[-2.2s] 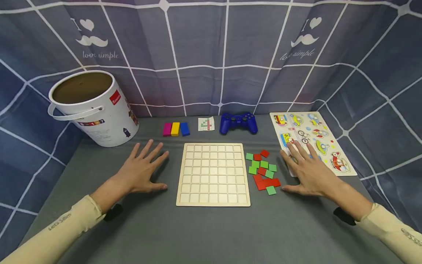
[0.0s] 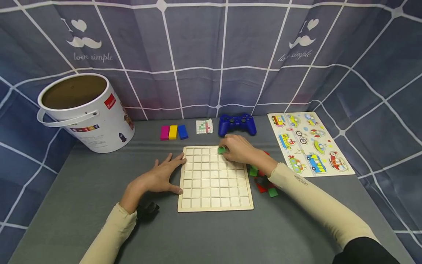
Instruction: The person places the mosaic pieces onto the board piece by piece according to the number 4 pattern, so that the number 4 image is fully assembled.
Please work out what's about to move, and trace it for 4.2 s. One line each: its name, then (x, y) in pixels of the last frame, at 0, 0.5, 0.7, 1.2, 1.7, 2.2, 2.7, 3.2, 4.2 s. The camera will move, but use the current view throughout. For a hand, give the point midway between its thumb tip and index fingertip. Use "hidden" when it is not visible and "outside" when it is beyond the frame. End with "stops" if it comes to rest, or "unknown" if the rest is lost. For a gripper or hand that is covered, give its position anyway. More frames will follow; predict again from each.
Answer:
green square tile: hidden hidden hidden hidden (249, 158) (242, 155) (219, 157) (213, 157) (213, 158)
right hand: (221, 151) (219, 151) (218, 152) (236, 152) (249, 161) (239, 157) (216, 160) (211, 161) (252, 165)

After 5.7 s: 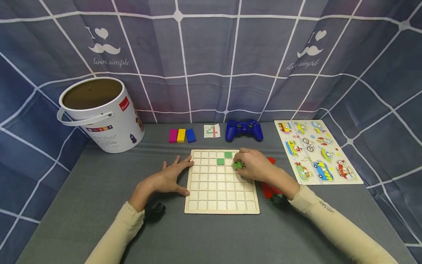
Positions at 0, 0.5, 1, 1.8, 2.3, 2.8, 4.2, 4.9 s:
green square tile: (237, 166) (218, 169) (212, 169) stops
green square tile: hidden hidden hidden hidden (260, 178) (259, 177) (207, 176) (204, 176)
right hand: (235, 168) (216, 172) (210, 172) (245, 175) (256, 180) (256, 179) (204, 179) (200, 179)

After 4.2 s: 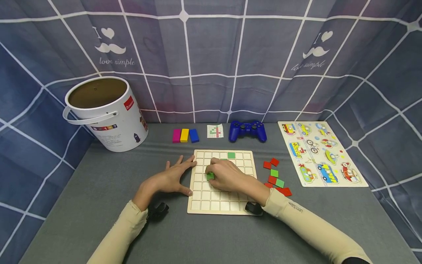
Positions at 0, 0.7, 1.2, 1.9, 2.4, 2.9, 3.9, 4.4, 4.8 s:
green square tile: (280, 183) (280, 183) (280, 183) (280, 183) (280, 182) (281, 181) (283, 179) (277, 176) (252, 179)
right hand: (207, 180) (203, 179) (227, 184) (259, 188) (278, 186) (280, 182) (283, 182) (277, 178) (250, 182)

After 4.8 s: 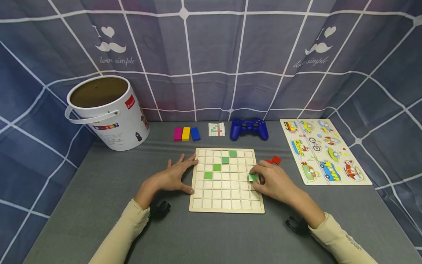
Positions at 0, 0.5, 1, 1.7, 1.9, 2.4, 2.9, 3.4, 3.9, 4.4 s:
green square tile: (253, 177) (233, 182) (215, 184) (208, 184) stops
green square tile: (276, 170) (276, 170) (276, 170) (276, 170) (276, 170) (276, 170) (277, 170) (260, 174) (233, 181) (217, 184)
right hand: (252, 180) (231, 185) (212, 186) (208, 185) (223, 181) (273, 169) (277, 172) (259, 176) (232, 184) (217, 187)

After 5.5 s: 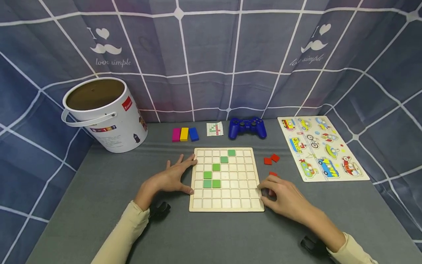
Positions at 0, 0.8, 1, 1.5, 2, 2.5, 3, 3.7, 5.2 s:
green square tile: hidden (285, 199) (286, 200) (257, 188) (234, 185) (225, 183) stops
red square tile: (275, 158) (275, 158) (275, 158) (275, 158) (275, 158) (275, 158) (275, 158) (275, 157) (231, 160)
right hand: (258, 195) (284, 203) (285, 203) (255, 191) (231, 188) (222, 186) (233, 179) (275, 159) (230, 161)

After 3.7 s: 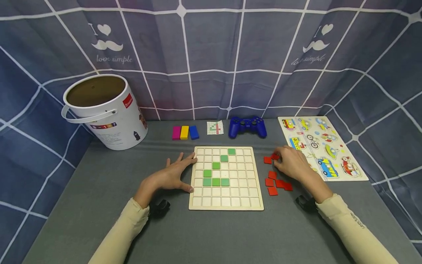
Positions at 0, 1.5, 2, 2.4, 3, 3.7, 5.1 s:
red square tile: (275, 156) (232, 158) stops
red square tile: (268, 160) (268, 160) (268, 160) (268, 160) (260, 158) (234, 166) (233, 166)
right hand: (275, 158) (230, 160) (253, 160) (266, 162) (259, 159) (232, 167) (271, 174)

